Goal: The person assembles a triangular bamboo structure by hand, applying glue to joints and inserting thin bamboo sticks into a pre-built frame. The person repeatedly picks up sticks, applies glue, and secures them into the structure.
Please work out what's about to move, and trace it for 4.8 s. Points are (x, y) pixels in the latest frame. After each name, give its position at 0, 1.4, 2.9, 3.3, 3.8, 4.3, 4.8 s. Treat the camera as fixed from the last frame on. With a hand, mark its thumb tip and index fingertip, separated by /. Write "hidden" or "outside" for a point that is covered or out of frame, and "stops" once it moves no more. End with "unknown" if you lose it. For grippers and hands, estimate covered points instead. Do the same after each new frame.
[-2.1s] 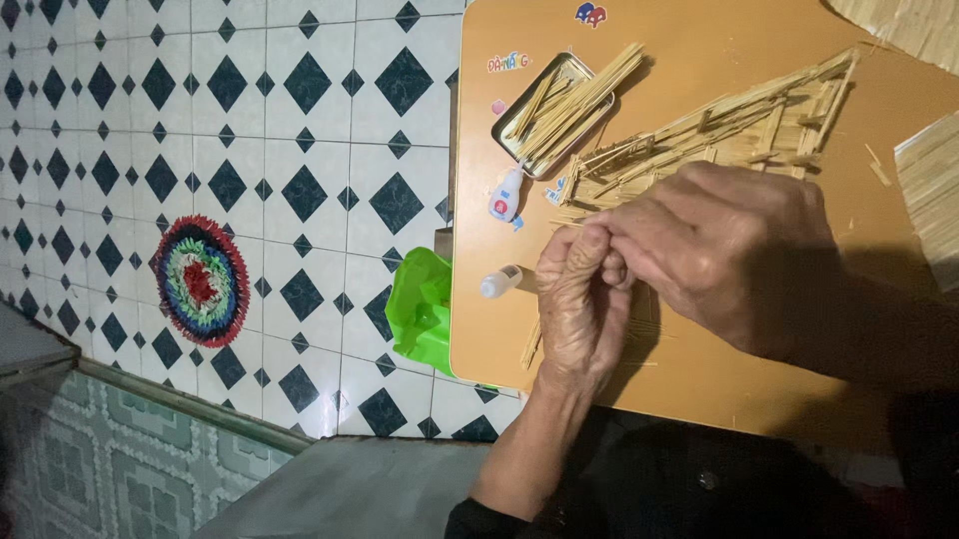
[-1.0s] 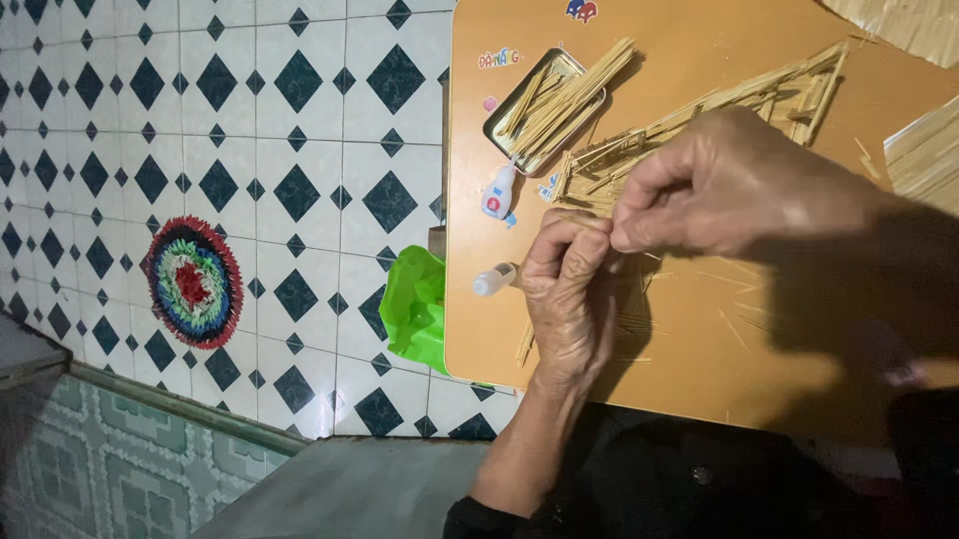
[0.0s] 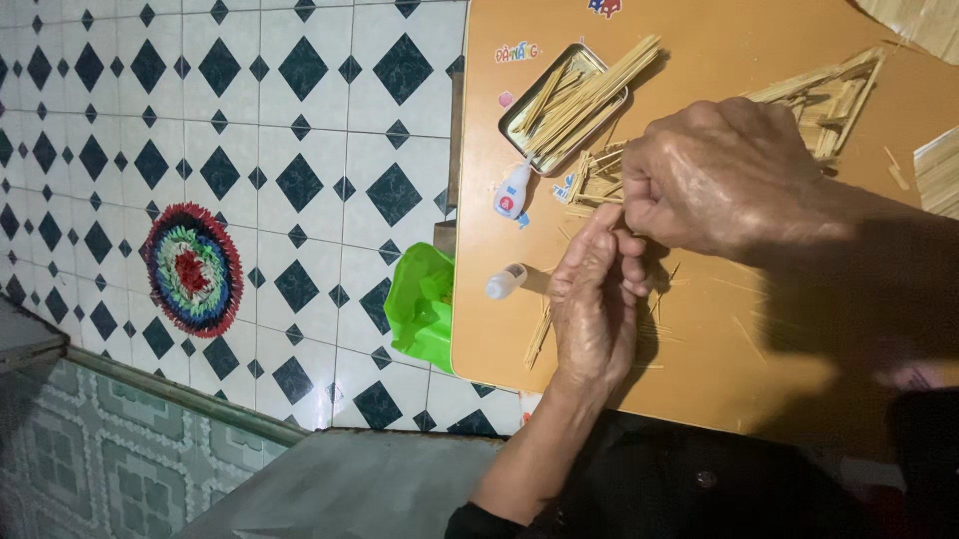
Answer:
left hand: (607, 236)/(615, 204) (608, 217)/(619, 186) (607, 205)/(622, 183) stops
right hand: (653, 203)/(656, 212) (642, 194)/(657, 205) (617, 182)/(646, 200) (625, 181)/(658, 203) (629, 185)/(657, 204) stops

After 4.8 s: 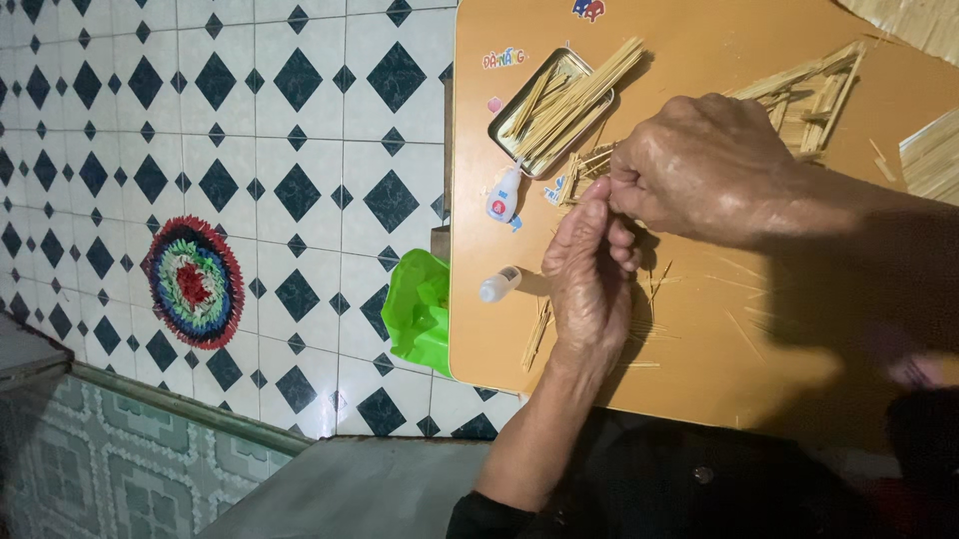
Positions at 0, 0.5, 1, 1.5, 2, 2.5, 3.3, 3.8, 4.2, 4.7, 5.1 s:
thin bamboo stick: (590, 201) (596, 204) (611, 206) (610, 205) (609, 207) (597, 215) (601, 219) (600, 207) stops
left hand: (596, 203)/(607, 182) (594, 202)/(607, 182) (596, 207)/(609, 187) (597, 207)/(608, 186) (598, 210)/(608, 186) (589, 222)/(601, 198) (603, 229)/(606, 224) (609, 218)/(612, 212) (606, 213)/(610, 204) (600, 213)/(601, 201) (598, 211)/(600, 202)
right hand: (614, 189)/(653, 206) (641, 170)/(666, 199) (685, 174)/(694, 205) (686, 180)/(694, 204) (687, 178)/(700, 207) (630, 216)/(636, 220) (636, 213)/(652, 236) (641, 199)/(649, 222) (629, 198)/(638, 215) (637, 196)/(643, 218) (646, 187)/(652, 202)

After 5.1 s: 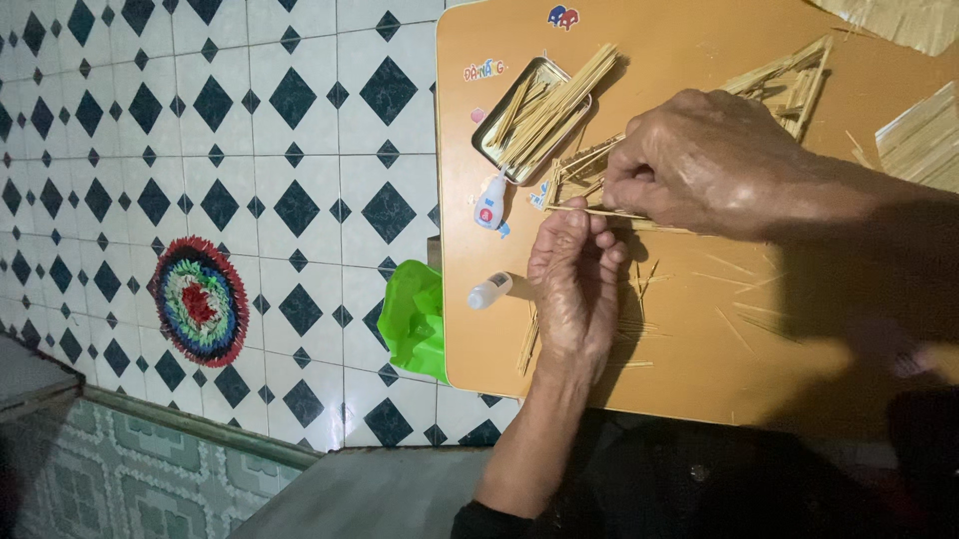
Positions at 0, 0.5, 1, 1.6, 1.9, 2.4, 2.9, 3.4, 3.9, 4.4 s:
left hand: (579, 215)/(581, 206) (582, 218)/(583, 205) (584, 214)/(583, 206) (579, 218)/(583, 199) (586, 218)/(588, 221) (587, 217)/(588, 220) (586, 215)/(588, 219) (587, 215)/(588, 224) (585, 216)/(585, 221) (586, 218)/(586, 213)
right hand: (621, 190)/(629, 204) (635, 179)/(653, 206) (628, 180)/(644, 205) (631, 196)/(638, 211) (632, 193)/(637, 214) (632, 199)/(640, 215) (636, 178)/(655, 209) (640, 181)/(655, 208) (638, 180)/(663, 204) (643, 188)/(657, 208)

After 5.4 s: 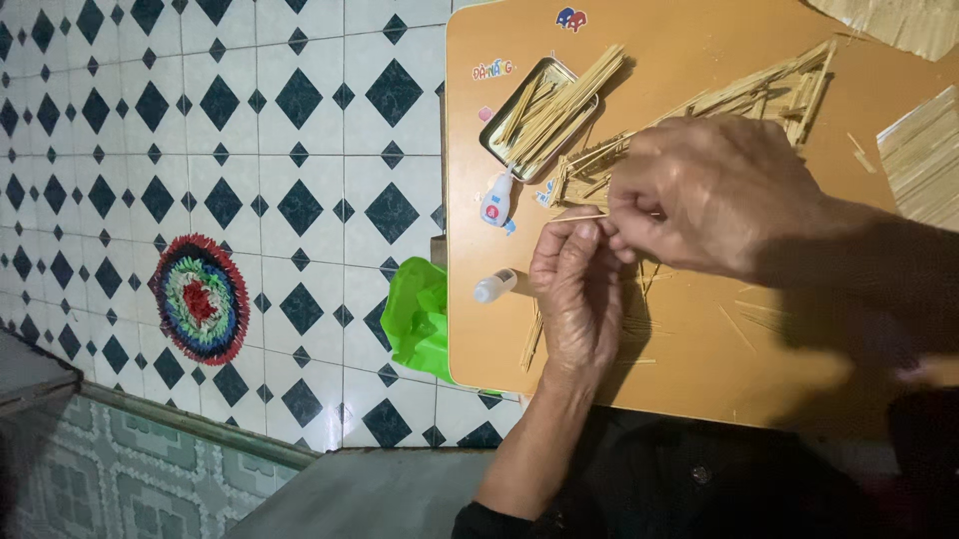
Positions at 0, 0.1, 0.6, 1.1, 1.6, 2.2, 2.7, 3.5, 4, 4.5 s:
right hand: (620, 223)/(655, 233) (616, 226)/(640, 226) (640, 217)/(639, 232) (634, 197)/(651, 218) (639, 201)/(661, 221) (637, 203)/(640, 214) (627, 195)/(636, 213) (623, 182)/(637, 213) (631, 176)/(649, 196) (657, 182)/(671, 209)

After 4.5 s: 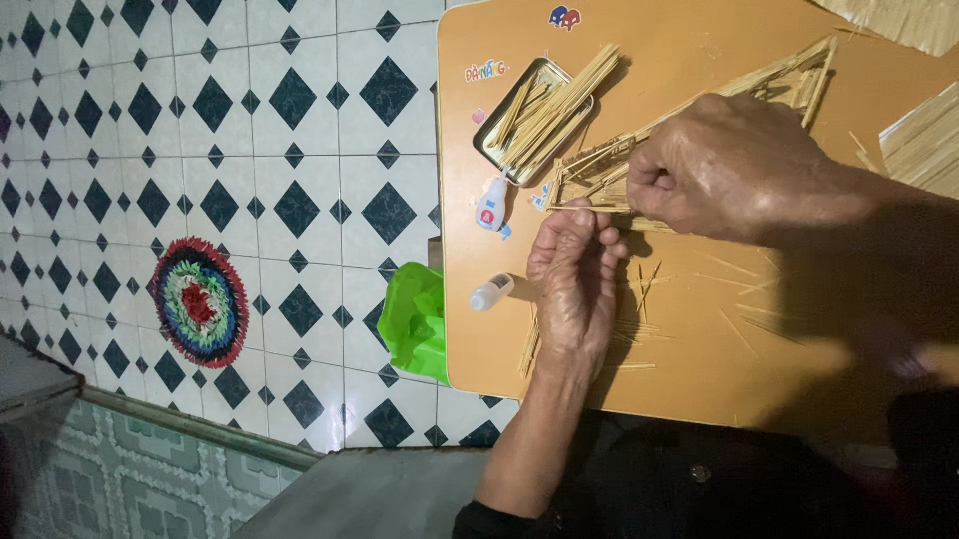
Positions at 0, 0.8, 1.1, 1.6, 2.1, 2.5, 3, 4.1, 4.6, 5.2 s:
left hand: (587, 215)/(588, 208) (581, 217)/(585, 208) (584, 216)/(585, 208) (585, 216)/(587, 219) (582, 218)/(589, 215) (582, 223)/(587, 219) (584, 220)/(591, 222) (591, 222)/(590, 214) (591, 233)/(591, 222) (584, 370)/(584, 362)
right hand: (653, 188)/(667, 214) (653, 191)/(674, 217) (655, 186)/(686, 208) (625, 197)/(634, 218) (622, 201)/(636, 215) (616, 202)/(631, 213) (613, 188)/(637, 214) (653, 198)/(636, 198) (668, 181)/(675, 204) (798, 300)/(776, 266)

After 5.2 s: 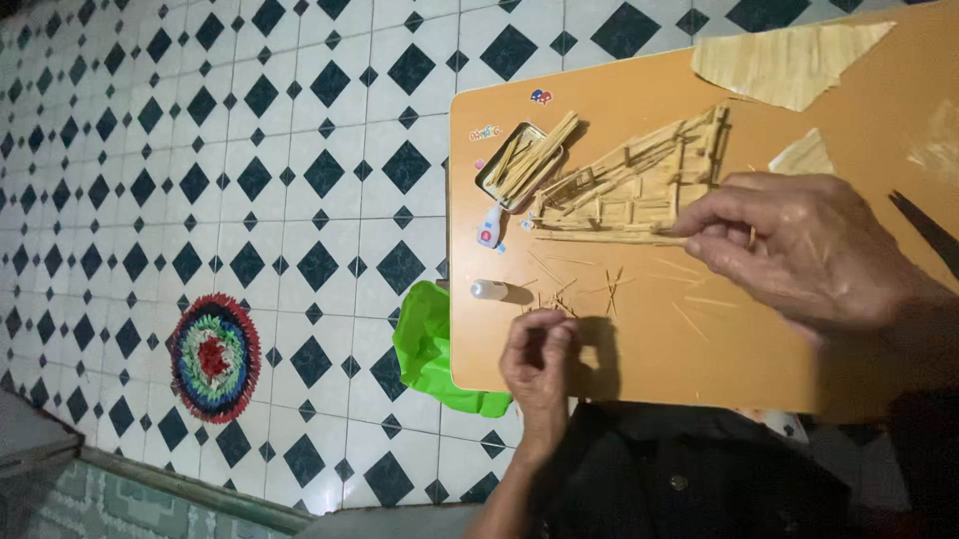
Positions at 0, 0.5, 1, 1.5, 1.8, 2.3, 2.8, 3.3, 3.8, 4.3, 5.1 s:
small translucent glue bottle: (489, 290) (489, 290) (485, 288) (483, 297) (563, 321) (643, 301) (642, 205) (625, 191) (617, 197) (612, 198) (606, 195)
left hand: (561, 326)/(561, 321) (513, 339)/(478, 327) (505, 310)/(461, 285) (494, 313)/(472, 300) (580, 335)/(563, 326) (652, 322)/(634, 305) (672, 345)/(670, 327) (665, 346)/(671, 322) (659, 334)/(662, 316) (657, 327)/(661, 313) (654, 327)/(655, 312)
right hand: (694, 243)/(679, 223) (736, 325)/(731, 321) (720, 355)/(712, 364) (705, 341)/(696, 348) (654, 346)/(642, 311) (633, 323)/(629, 291) (667, 220)/(650, 180) (649, 177)/(637, 164) (657, 177)/(624, 159) (663, 179)/(629, 167) (619, 143)/(625, 160)

